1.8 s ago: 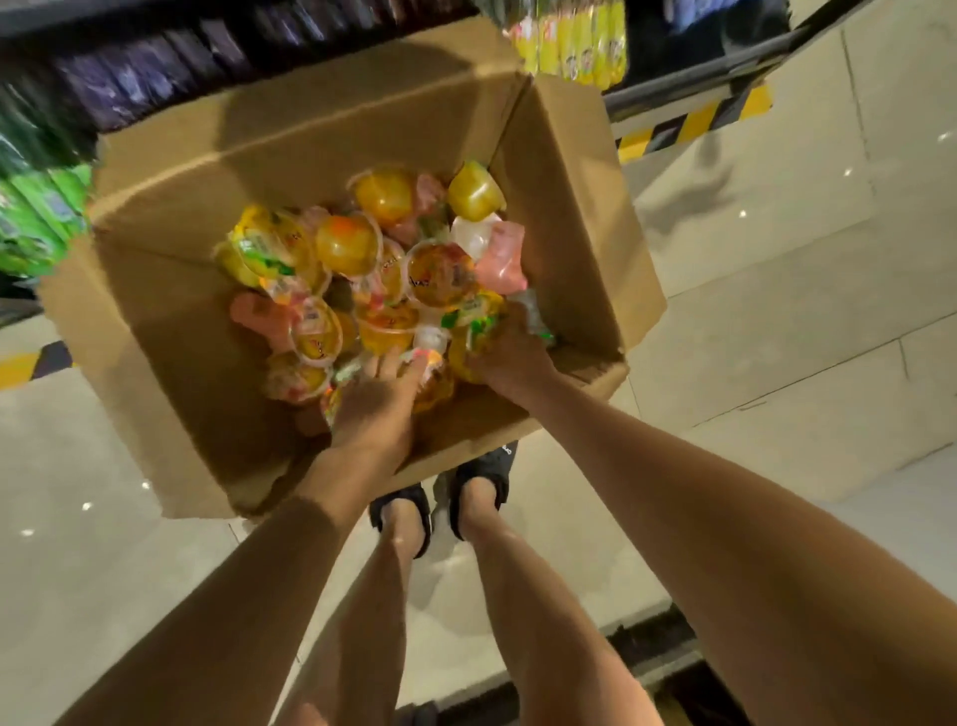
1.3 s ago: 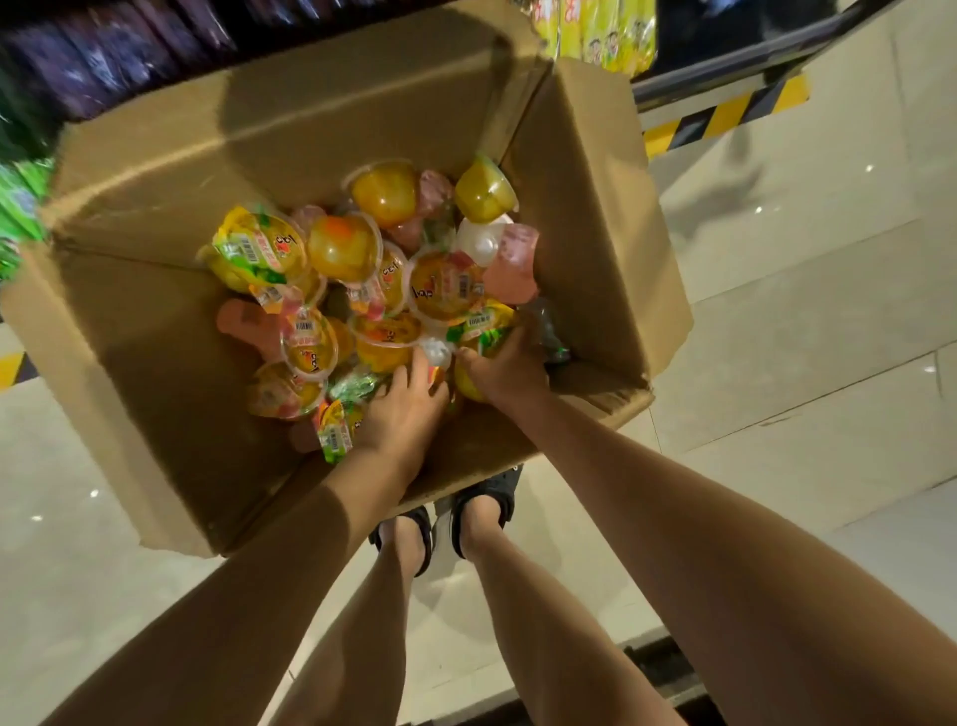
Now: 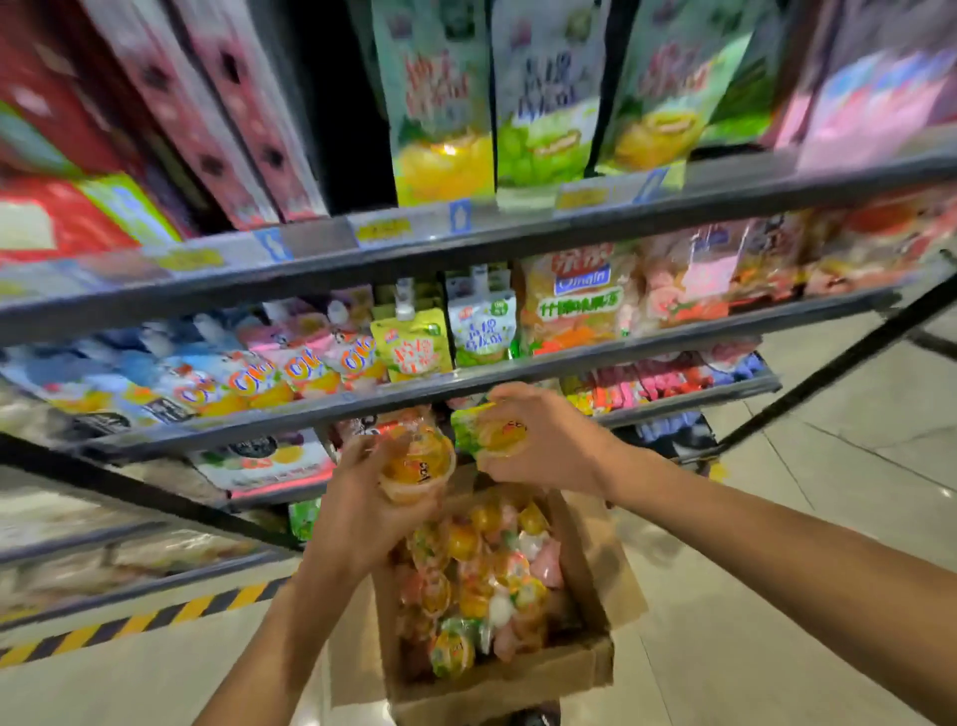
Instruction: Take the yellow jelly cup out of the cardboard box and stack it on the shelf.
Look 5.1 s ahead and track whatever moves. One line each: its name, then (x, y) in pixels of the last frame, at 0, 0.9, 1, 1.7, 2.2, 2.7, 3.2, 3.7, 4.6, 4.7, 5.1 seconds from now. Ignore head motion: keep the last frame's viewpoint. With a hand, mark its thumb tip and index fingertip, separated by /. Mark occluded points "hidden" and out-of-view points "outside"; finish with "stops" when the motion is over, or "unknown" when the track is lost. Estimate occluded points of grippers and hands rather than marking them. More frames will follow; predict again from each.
yellow jelly cup with orange lid: (416, 463) hidden hidden hidden hidden outside outside outside outside outside outside
yellow jelly cup with green-edged lid: (490, 431) hidden hidden hidden hidden hidden hidden outside outside outside outside

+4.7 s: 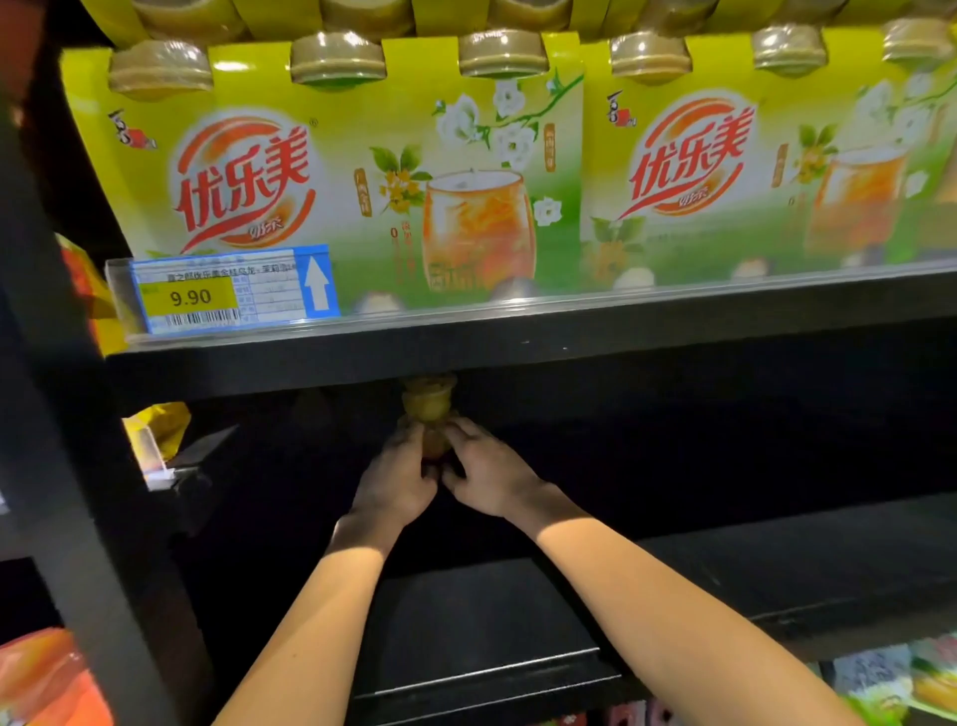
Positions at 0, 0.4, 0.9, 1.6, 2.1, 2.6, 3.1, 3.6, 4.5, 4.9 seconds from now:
left hand: (431, 469)/(428, 428) (442, 466)/(432, 431) (510, 514)/(493, 471) outside outside outside outside outside outside outside
right hand: (444, 470)/(432, 427) (448, 474)/(436, 430) (529, 501)/(516, 441) outside/(879, 644) outside outside outside outside outside outside

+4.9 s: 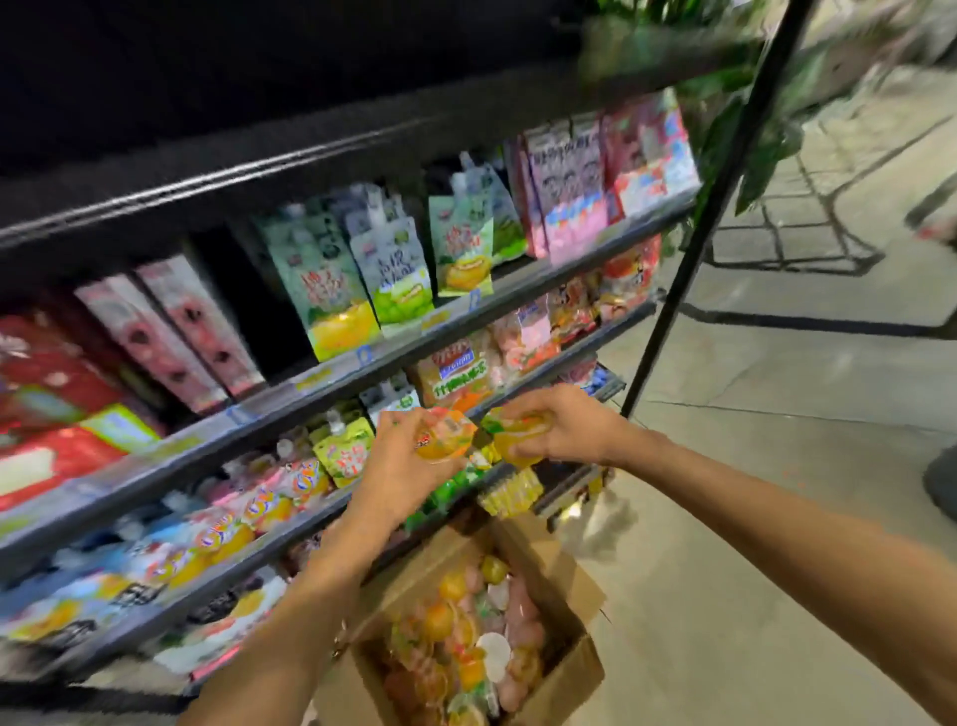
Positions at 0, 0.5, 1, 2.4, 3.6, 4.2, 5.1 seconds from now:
yellow jelly cup with orange lid: (444, 436) (221, 176) outside outside outside outside outside
yellow jelly cup with green-edged lid: (516, 436) (356, 108) outside outside outside outside outside
left hand: (465, 465)/(444, 432) (274, 240)/(231, 152) outside outside outside outside outside
right hand: (512, 454)/(507, 421) (340, 139)/(329, 82) outside outside outside outside outside

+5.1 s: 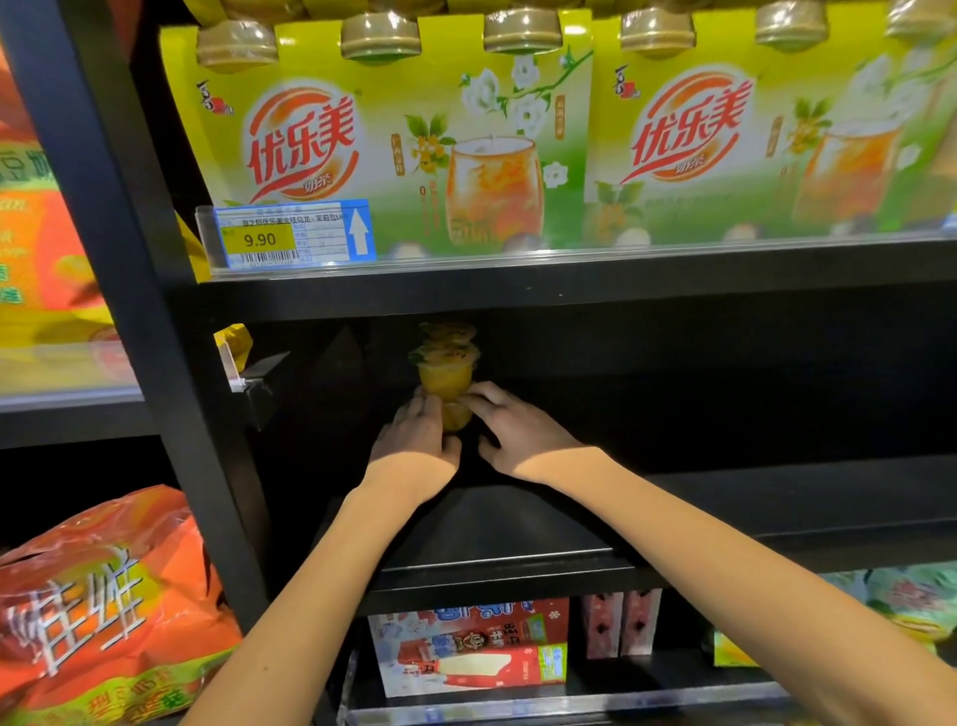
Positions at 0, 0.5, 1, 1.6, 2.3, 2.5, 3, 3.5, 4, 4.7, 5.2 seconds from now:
orange-yellow jelly cup with orange lid: hidden hidden hidden outside outside outside outside outside outside outside (701, 513)
orange-yellow jelly cup with red-orange lid: hidden hidden hidden hidden outside outside outside outside outside outside (825, 463)
left hand: (450, 436)/(436, 398) (520, 453)/(500, 446) outside outside outside outside outside outside outside outside (746, 549)/(691, 494)
right hand: (481, 442)/(459, 397) (543, 465)/(540, 421) outside outside outside outside outside outside outside outside (834, 463)/(790, 421)

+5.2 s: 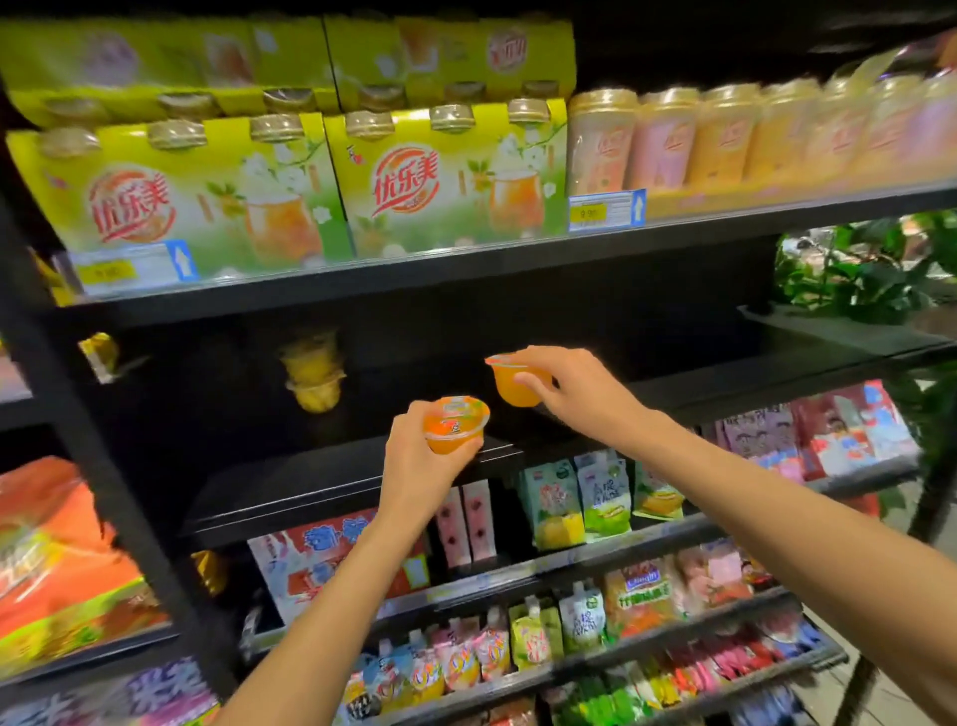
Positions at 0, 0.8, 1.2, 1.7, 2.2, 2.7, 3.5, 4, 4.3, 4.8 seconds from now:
orange-yellow jelly cup with orange lid: (455, 424) (290, 431) (284, 453) (282, 453) (271, 458) (275, 456) (289, 438) (308, 423) stops
orange-yellow jelly cup with red-orange lid: (519, 380) (298, 374) (259, 416) (257, 414) (260, 414) (260, 414) (279, 399) (298, 383) stops
left hand: (483, 442)/(452, 414) (320, 439)/(281, 419) (313, 449)/(266, 425) (314, 448)/(270, 425) (297, 466)/(251, 422) (294, 497)/(278, 444) (288, 468)/(281, 422) (304, 440)/(298, 431) stops
right hand: (523, 379)/(502, 358) (303, 378)/(302, 369) (257, 415)/(244, 400) (259, 430)/(249, 403) (277, 423)/(278, 380) (317, 474)/(307, 440) (303, 467)/(296, 433) (313, 436)/(315, 413) (316, 429)/(321, 413) (322, 435)/(323, 404)

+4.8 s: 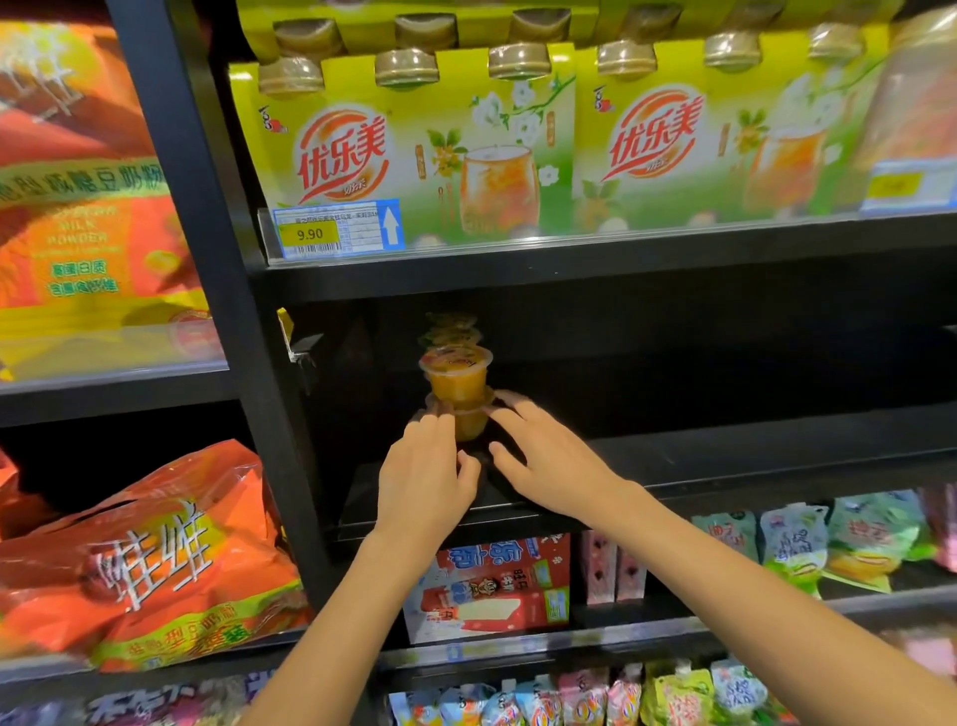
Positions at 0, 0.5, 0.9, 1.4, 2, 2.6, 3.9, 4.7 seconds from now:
yellow jelly cup with orange lid: hidden hidden hidden hidden outside outside (783, 724) (566, 471)
yellow jelly cup with green-edged lid: hidden hidden hidden outside outside outside outside (748, 427)
left hand: (470, 446)/(460, 434) (624, 521)/(617, 467) outside/(813, 690) outside outside outside outside/(774, 699) (607, 488)/(546, 441)
right hand: (490, 442)/(486, 404) (644, 498)/(634, 447) (867, 723)/(845, 668) outside outside outside outside/(919, 707) (705, 423)/(705, 393)

